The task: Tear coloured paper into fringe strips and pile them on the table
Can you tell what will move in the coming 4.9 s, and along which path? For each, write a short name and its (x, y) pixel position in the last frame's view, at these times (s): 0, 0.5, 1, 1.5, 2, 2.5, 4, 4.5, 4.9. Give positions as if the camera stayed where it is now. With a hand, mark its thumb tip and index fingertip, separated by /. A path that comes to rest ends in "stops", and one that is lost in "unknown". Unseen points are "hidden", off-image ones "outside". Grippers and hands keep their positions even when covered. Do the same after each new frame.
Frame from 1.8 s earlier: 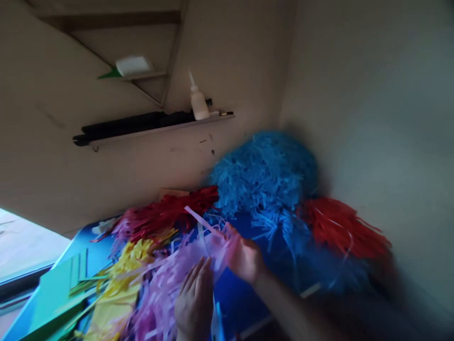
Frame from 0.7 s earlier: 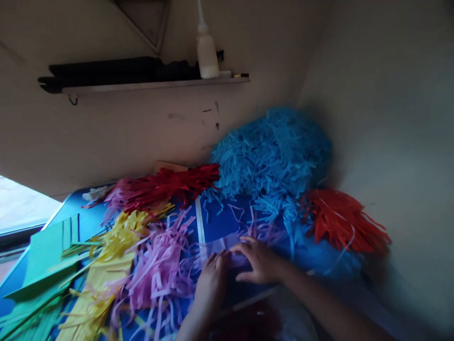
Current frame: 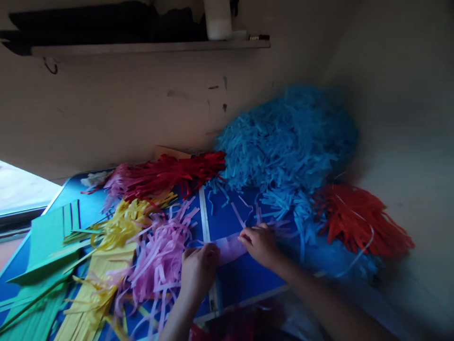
pink fringed tissue paper sheet: (230, 248) (230, 246) (229, 245) (231, 243) (230, 241) (229, 241) (226, 240) (231, 240) (233, 241)
right hand: (240, 237)/(242, 240) (240, 233)/(243, 238) (242, 232)/(244, 238) (245, 242)/(238, 237) (243, 244)/(239, 240) (241, 238)/(242, 238) (236, 240)/(237, 237) (244, 233)/(248, 234) (245, 233)/(248, 234)

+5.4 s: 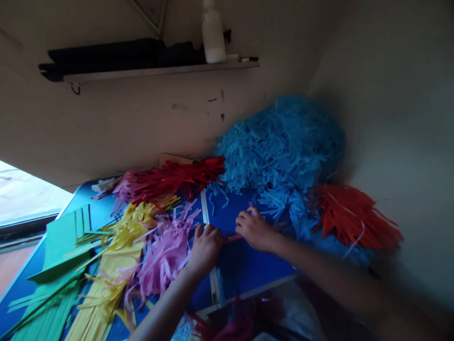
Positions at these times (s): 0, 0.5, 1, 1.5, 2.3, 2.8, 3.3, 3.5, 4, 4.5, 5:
pink fringed tissue paper sheet: (232, 238) (230, 239) (230, 237) (234, 239) (230, 240) (237, 252) (235, 288) (231, 284) (213, 274) (221, 284) (228, 296)
left hand: (221, 240)/(224, 242) (224, 242)/(227, 244) (226, 238)/(227, 242) (220, 242)/(222, 244) (229, 241)/(230, 244) (225, 251)/(235, 253) (229, 260)/(234, 260) (229, 263)/(233, 258) (208, 246)/(209, 254) (225, 249)/(225, 253) (233, 263)/(231, 261)
right hand: (243, 234)/(241, 234) (237, 235)/(238, 239) (235, 236)/(236, 237) (245, 236)/(248, 235) (235, 236)/(237, 239) (233, 252)/(234, 259) (234, 254)/(236, 249) (229, 254)/(233, 252) (237, 195)/(234, 196) (231, 247)/(229, 246) (237, 258)/(235, 250)

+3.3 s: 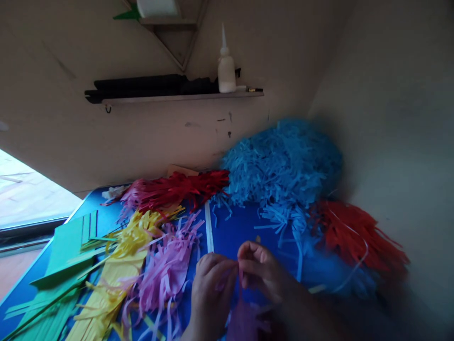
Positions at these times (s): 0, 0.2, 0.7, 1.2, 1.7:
pink fringed tissue paper sheet: (240, 298) (235, 294) (218, 284) (225, 295) (232, 308)
left hand: (234, 269)/(239, 269) (234, 272)/(238, 268) (214, 255)/(214, 264) (230, 259)/(229, 264) (237, 274)/(235, 272)
right hand: (239, 263)/(240, 260) (235, 263)/(237, 263) (241, 207)/(238, 208) (236, 257)/(234, 256) (241, 269)/(239, 261)

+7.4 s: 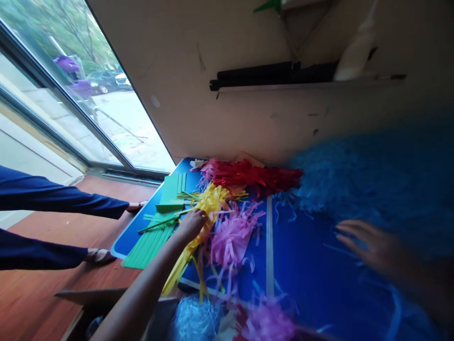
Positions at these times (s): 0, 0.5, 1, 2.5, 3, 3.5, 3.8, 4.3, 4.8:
yellow fringed tissue paper sheet: (193, 237) (195, 231) (193, 233) (232, 212) (294, 228) (303, 240) (304, 242) (297, 249) (293, 254)
left hand: (203, 219)/(207, 222) (200, 213)/(201, 216) (197, 212)/(192, 201) (235, 187)/(243, 186) (278, 239)/(293, 235) (300, 251)/(310, 251) (262, 237)/(271, 223) (277, 254)/(276, 241) (294, 277)/(299, 270)
right hand: (343, 234)/(337, 230) (224, 234)/(221, 230) (199, 240)/(192, 220) (206, 212)/(201, 198) unknown

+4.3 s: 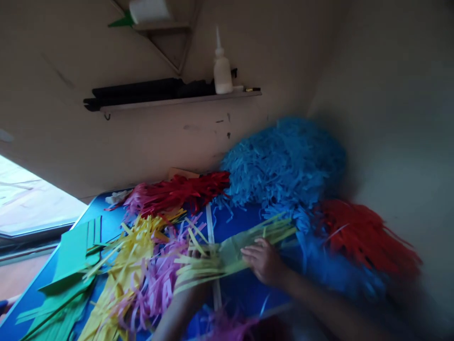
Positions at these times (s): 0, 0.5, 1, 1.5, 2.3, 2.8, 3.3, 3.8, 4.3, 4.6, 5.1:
left hand: (219, 267)/(216, 254) (237, 282)/(242, 271) (221, 257)/(223, 260) (222, 255)/(221, 260) (225, 261)/(231, 260) (222, 262)/(230, 262) (223, 263)/(230, 262) (225, 257)/(224, 265) (224, 257)/(221, 268) (223, 257)/(220, 266) (228, 259)/(230, 261)
right hand: (250, 263)/(242, 262) (249, 266)/(247, 268) (247, 249)/(251, 251) (245, 244)/(251, 250) (250, 257)/(244, 248) (253, 245)/(251, 246) (247, 253)/(247, 255) (245, 249)/(251, 249) (245, 249)/(251, 250) (245, 247)/(250, 248) (243, 259)/(244, 256)

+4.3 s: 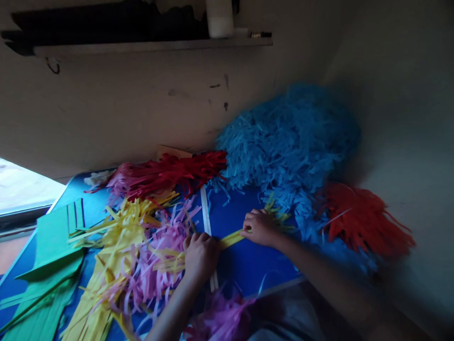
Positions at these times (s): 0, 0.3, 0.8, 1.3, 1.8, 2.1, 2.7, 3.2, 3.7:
left hand: (219, 241)/(216, 251) (218, 241)/(215, 249) (223, 243)/(226, 245) (224, 248)/(227, 242) (220, 241)/(225, 244) (212, 246)/(218, 248) (215, 243)/(216, 248) (216, 252)/(225, 251) (214, 258)/(226, 251)
right hand: (241, 232)/(247, 233) (241, 230)/(246, 231) (239, 243)/(240, 240) (239, 237)/(240, 237) (233, 242)/(234, 237) (243, 232)/(245, 232) (243, 229)/(245, 231) (239, 239)/(238, 242) (244, 238)/(244, 241)

